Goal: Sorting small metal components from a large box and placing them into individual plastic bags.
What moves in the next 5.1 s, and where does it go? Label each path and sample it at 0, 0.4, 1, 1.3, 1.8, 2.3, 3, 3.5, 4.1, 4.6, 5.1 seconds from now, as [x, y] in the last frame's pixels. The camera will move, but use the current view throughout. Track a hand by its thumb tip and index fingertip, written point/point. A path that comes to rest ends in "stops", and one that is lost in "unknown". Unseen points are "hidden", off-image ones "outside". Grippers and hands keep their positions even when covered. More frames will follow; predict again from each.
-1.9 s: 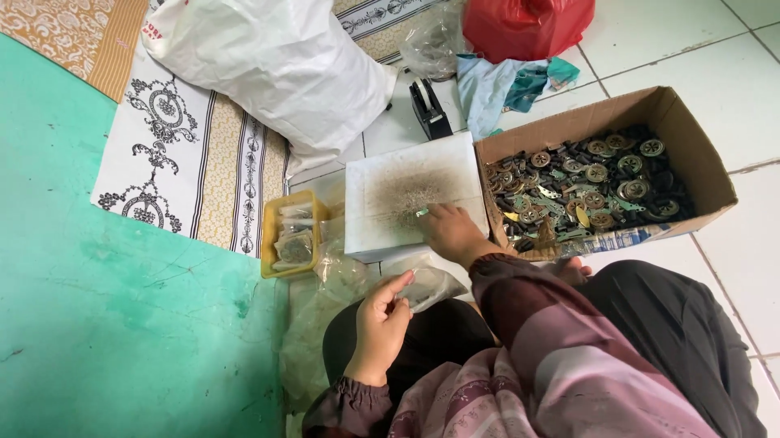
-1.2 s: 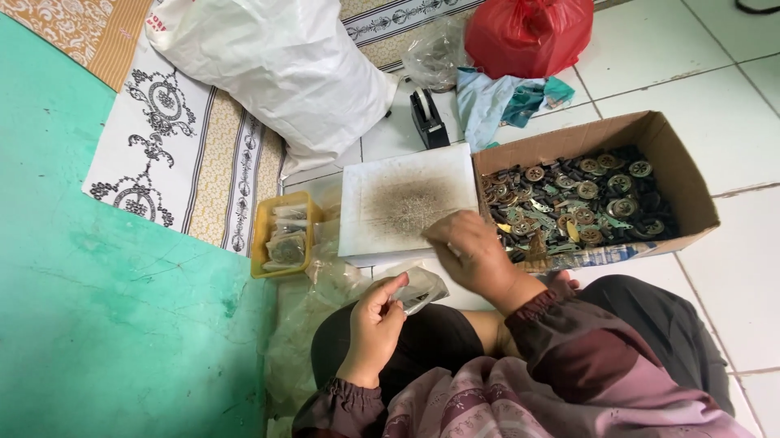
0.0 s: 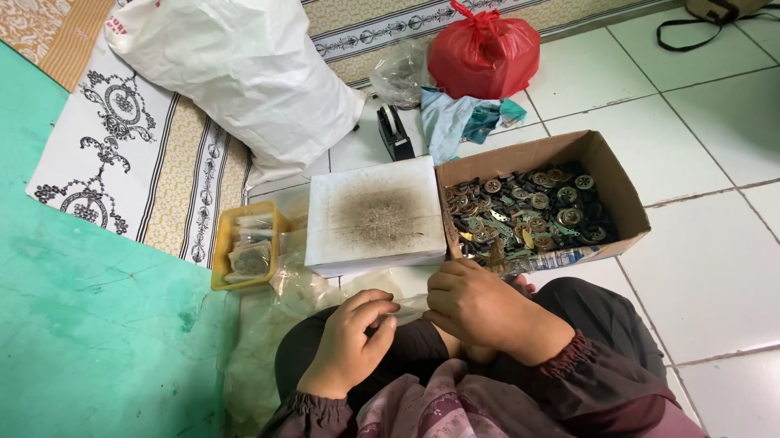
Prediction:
clear plastic bag: [408, 309] [413, 306] [383, 208] [407, 224] [413, 233] [408, 228] [405, 235] [410, 229] [410, 232] [411, 231] [404, 229]
left hand: [393, 322]/[395, 311] [391, 319]/[387, 311] [357, 185]/[362, 180] [396, 271]/[400, 269] [416, 302]/[405, 265] [409, 288]/[410, 252] [409, 268]/[404, 237] [400, 266]/[406, 253] [391, 277]/[405, 255] [392, 277]/[405, 258] [395, 267]/[401, 259]
right hand: [429, 315]/[436, 308] [448, 309]/[437, 294] [407, 181]/[401, 181] [438, 268]/[435, 265] [441, 280]/[442, 275] [427, 268]/[426, 231] [430, 251]/[423, 228] [441, 289]/[435, 268] [450, 291]/[426, 279] [442, 265]/[434, 254] [435, 244]/[431, 240]

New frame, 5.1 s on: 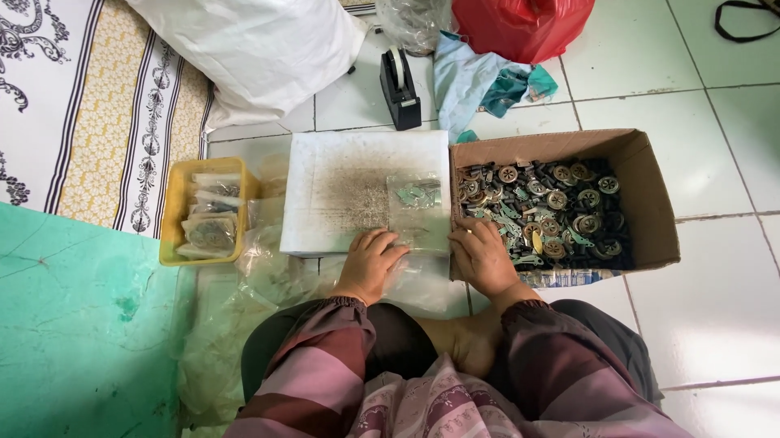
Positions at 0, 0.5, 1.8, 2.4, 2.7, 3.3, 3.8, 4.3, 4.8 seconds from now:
clear plastic bag: [418, 215] [418, 217] [418, 219] [419, 223] [412, 228] [415, 235] [422, 245] [414, 233] [413, 242]
left hand: [400, 256]/[407, 248] [387, 255]/[402, 250] [407, 253]/[408, 249] [404, 255]/[400, 249] [400, 250]/[400, 249] [401, 240]/[400, 241] [396, 241]/[394, 243] [388, 232]/[390, 233] [393, 239]/[390, 239]
right hand: [453, 242]/[450, 236] [444, 252]/[436, 254] [444, 257]/[445, 254] [430, 257]/[435, 248] [433, 251]/[432, 248] [435, 243]/[438, 219] [450, 255]/[449, 239] [435, 233]/[435, 220] [439, 241]/[435, 223]

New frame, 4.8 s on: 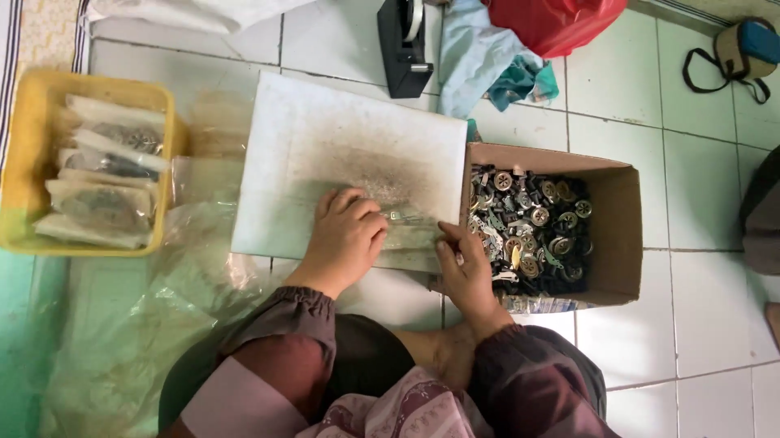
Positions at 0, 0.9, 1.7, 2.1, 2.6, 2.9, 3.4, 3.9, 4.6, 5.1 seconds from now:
clear plastic bag: [409, 238] [399, 226] [400, 225] [402, 226] [402, 223] [400, 220] [406, 224] [411, 225] [412, 220] [412, 212]
strip of clear tape: hidden hidden hidden hidden hidden hidden hidden [441, 77] [455, 98] [459, 95]
left hand: [385, 229]/[381, 228] [381, 229]/[380, 227] [380, 230]/[383, 225] [382, 230]/[385, 224] [383, 228]/[384, 223] [386, 228]/[383, 225] [389, 231]/[389, 225] [396, 233]/[394, 225] [398, 227]/[396, 221] [397, 220]/[396, 214]
right hand: [439, 244]/[441, 222] [505, 261]/[501, 248] [486, 260]/[483, 240] [484, 265]/[476, 259] [482, 263]/[478, 252] [494, 240]/[495, 227] [459, 78]/[459, 75] [448, 71]/[448, 77] [456, 95]/[458, 106] [462, 99]/[472, 106]

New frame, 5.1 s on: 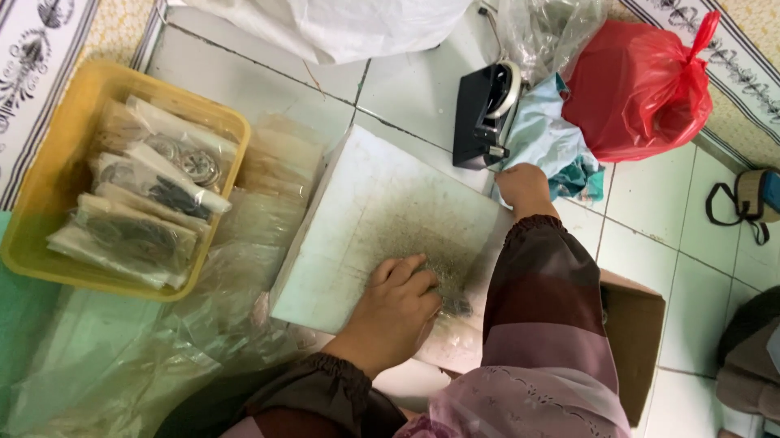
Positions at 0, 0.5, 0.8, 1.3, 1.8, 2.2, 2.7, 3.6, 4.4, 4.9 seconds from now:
clear plastic bag: [452, 307] [454, 311] [451, 303] [458, 297] [465, 292] [471, 308] [482, 360] [213, 346] [140, 308] [140, 308]
strip of clear tape: [496, 170] [483, 317] [452, 301] [453, 294] [454, 287] hidden hidden hidden hidden hidden
left hand: [434, 312]/[434, 303] [437, 300]/[430, 296] [431, 295]/[428, 292] [430, 291]/[444, 292] [429, 292]/[443, 286] [422, 288]/[433, 276] outside [189, 288]/[182, 269] outside [487, 431]/[496, 405]
right hand: [499, 176]/[505, 183] [482, 324]/[480, 323] [454, 308]/[455, 307] [448, 299]/[476, 302] [444, 289]/[464, 292] [439, 279]/[450, 283] [454, 322]/[464, 309] [260, 314]/[280, 262] outside [517, 378]/[506, 368]

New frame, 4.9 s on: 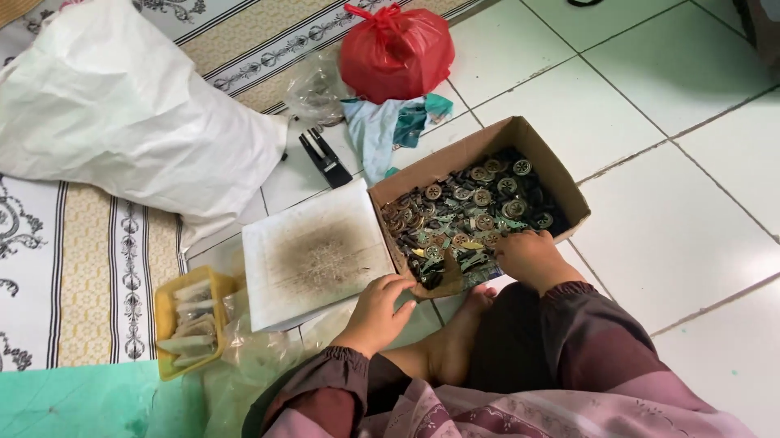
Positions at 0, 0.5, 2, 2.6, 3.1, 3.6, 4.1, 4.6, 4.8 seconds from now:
round metal wheel piece: hidden hidden [337, 254] [337, 254] [332, 255] [326, 257] [320, 260] stops
round metal wheel piece: hidden hidden hidden hidden hidden hidden hidden [422, 197] [353, 246]
left hand: [413, 303]/[413, 284] [432, 285]/[431, 273] [409, 263]/[405, 251] [392, 269]/[392, 257] [352, 278]/[339, 261] [375, 274]/[364, 255] [444, 264]/[441, 250] [410, 266]/[407, 248] [347, 280]/[340, 261]
right hand: [503, 256]/[502, 257] [509, 205]/[508, 203] [463, 211]/[464, 205] [452, 204]/[454, 197] [351, 254]/[348, 246] [389, 234]/[386, 228] [494, 195]/[494, 182] [424, 203]/[422, 192] [361, 253]/[356, 236]

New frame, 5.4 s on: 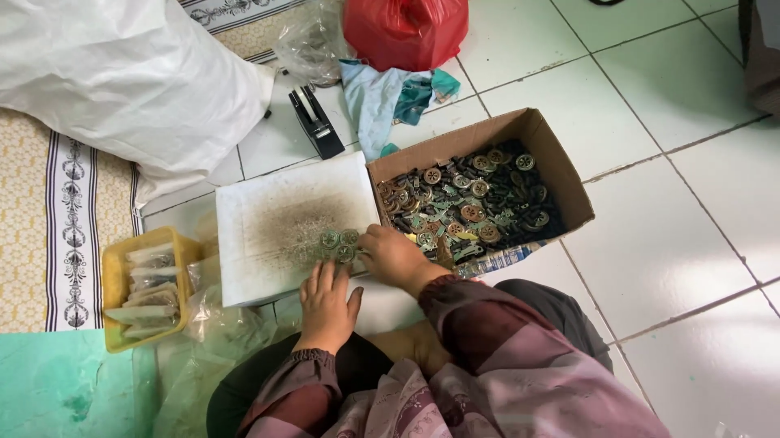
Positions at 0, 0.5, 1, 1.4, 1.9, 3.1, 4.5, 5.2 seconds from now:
left hand: [361, 289]/[350, 267] [419, 314]/[417, 286] [424, 307]/[421, 288] [420, 285]/[419, 259] [350, 280]/[338, 256] [416, 274]/[418, 267] [380, 301]/[382, 278] [446, 287]/[445, 276]
right hand: [362, 257]/[360, 246] [486, 229]/[485, 232] [488, 224]/[490, 241] [450, 226]/[448, 225] [341, 235]/[336, 226] [466, 226]/[463, 224] [427, 228]/[431, 218] [485, 232]/[489, 239]

